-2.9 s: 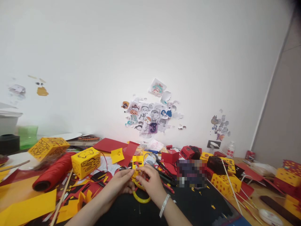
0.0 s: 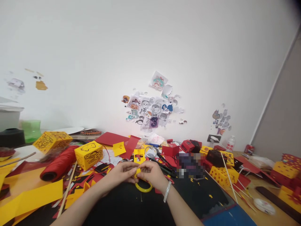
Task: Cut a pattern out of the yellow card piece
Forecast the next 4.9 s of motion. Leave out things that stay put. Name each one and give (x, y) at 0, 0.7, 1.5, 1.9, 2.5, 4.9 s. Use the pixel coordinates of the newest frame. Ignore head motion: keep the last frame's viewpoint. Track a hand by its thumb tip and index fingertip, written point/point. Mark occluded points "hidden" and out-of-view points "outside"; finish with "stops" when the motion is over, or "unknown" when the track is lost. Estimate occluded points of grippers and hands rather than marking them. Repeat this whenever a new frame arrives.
small cross-shaped yellow card piece: (138, 171) (135, 163) (135, 173) (134, 170) (133, 182) (130, 196)
dark green utility knife: (166, 170) (166, 170) (166, 170) (166, 170) (166, 170) (156, 162)
left hand: (139, 170)/(142, 167) (136, 167)/(137, 160) (137, 173)/(140, 167) (136, 166)/(136, 162) (135, 178)/(136, 179) (125, 194)/(136, 186)
right hand: (136, 174)/(137, 171) (137, 173)/(136, 163) (138, 170)/(137, 169) (134, 173)/(139, 168) (163, 168)/(161, 167) (157, 165)/(158, 164)

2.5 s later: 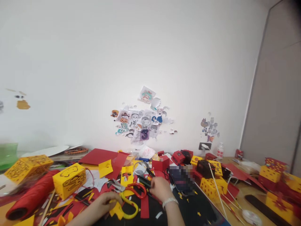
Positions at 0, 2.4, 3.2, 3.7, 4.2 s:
small cross-shaped yellow card piece: (116, 210) outside (112, 225) outside outside
dark green utility knife: (146, 182) (144, 181) (155, 171) (151, 184) (127, 208)
left hand: (118, 204)/(120, 205) (107, 225)/(120, 214) (103, 224)/(116, 219) outside outside
right hand: (151, 188)/(148, 187) (146, 185)/(147, 183) (161, 171)/(158, 164) (142, 181)/(143, 177) (114, 218)/(119, 209)

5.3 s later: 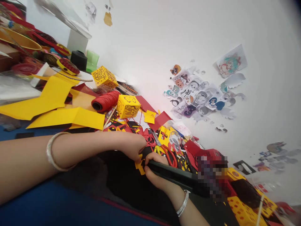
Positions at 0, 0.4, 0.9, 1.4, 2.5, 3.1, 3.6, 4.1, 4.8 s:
dark green utility knife: (176, 176) (175, 168) (173, 185) (159, 194) (174, 186) (172, 194) (174, 188) (179, 188) (186, 188)
left hand: (139, 163)/(138, 158) (137, 161)/(137, 162) (137, 161)/(136, 161) (137, 163)/(137, 160) (136, 159)/(140, 163) (136, 160)/(140, 164) (136, 161)/(140, 163) (135, 161)/(139, 163) (137, 159)/(137, 161)
right hand: (148, 168)/(146, 167) (149, 165)/(147, 163) (145, 167)/(141, 166) (142, 171)/(140, 169) (145, 168)/(143, 166) (144, 171)/(141, 169) (146, 170)/(143, 168) unknown

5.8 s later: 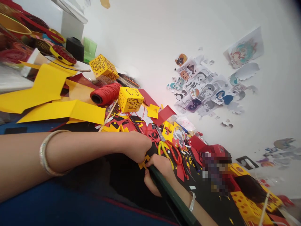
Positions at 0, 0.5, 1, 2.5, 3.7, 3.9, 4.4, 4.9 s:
small cross-shaped yellow card piece: (143, 163) (144, 165) (145, 166) (145, 165) (145, 158) (145, 158) (152, 153) (143, 158)
dark green utility knife: (172, 196) (187, 186) (192, 181) (167, 186) (166, 183) (170, 178) (174, 176) (183, 180)
left hand: (143, 157)/(141, 157) (142, 160)/(140, 159) (145, 160)/(149, 154) (147, 154)/(149, 156) unknown
right hand: (150, 171)/(147, 170) (152, 167)/(150, 165) (160, 157)/(161, 154) (152, 159)/(153, 152) (155, 159)/(155, 152) (160, 154)/(163, 147) (161, 153)/(166, 148) (157, 167)/(154, 161)

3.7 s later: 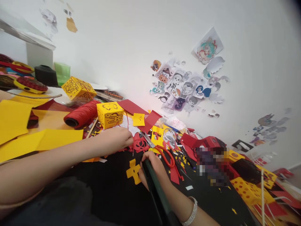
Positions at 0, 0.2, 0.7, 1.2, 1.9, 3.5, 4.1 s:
small cross-shaped yellow card piece: (134, 171) (134, 171) (140, 164) (132, 172) (133, 172) (133, 173) (133, 170)
dark green utility knife: (158, 193) (161, 186) (164, 184) (172, 185) (164, 198) hidden (155, 199)
right hand: (145, 170)/(143, 162) (149, 163)/(150, 156) (149, 163)/(152, 156) (145, 179)/(140, 173) (139, 183)/(134, 178) unknown

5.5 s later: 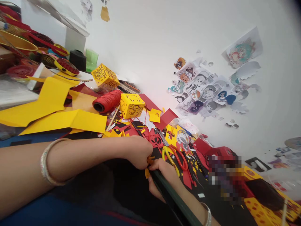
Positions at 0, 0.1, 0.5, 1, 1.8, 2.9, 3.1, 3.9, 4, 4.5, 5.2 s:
dark green utility knife: (172, 198) (172, 201) (169, 203) (173, 205) (179, 199) (169, 208) (170, 209) (186, 198) (195, 203) (183, 200) (169, 204)
left hand: (145, 163)/(142, 163) (145, 163)/(142, 162) (145, 163)/(142, 162) (146, 165)/(142, 163) (148, 162)/(149, 160) (146, 163)/(147, 161) (149, 161)/(153, 161) (147, 162)/(147, 164) (147, 162)/(147, 164) (148, 163)/(144, 164) (147, 164)/(147, 163)
right hand: (154, 177)/(151, 172) (154, 178)/(150, 172) (155, 181)/(151, 178) (154, 182)/(151, 177) (159, 181)/(156, 175) (155, 187)/(150, 183) (155, 186)/(151, 182) (159, 181)/(156, 174) (160, 179)/(157, 173) (156, 177)/(154, 171) (152, 179)/(151, 174)

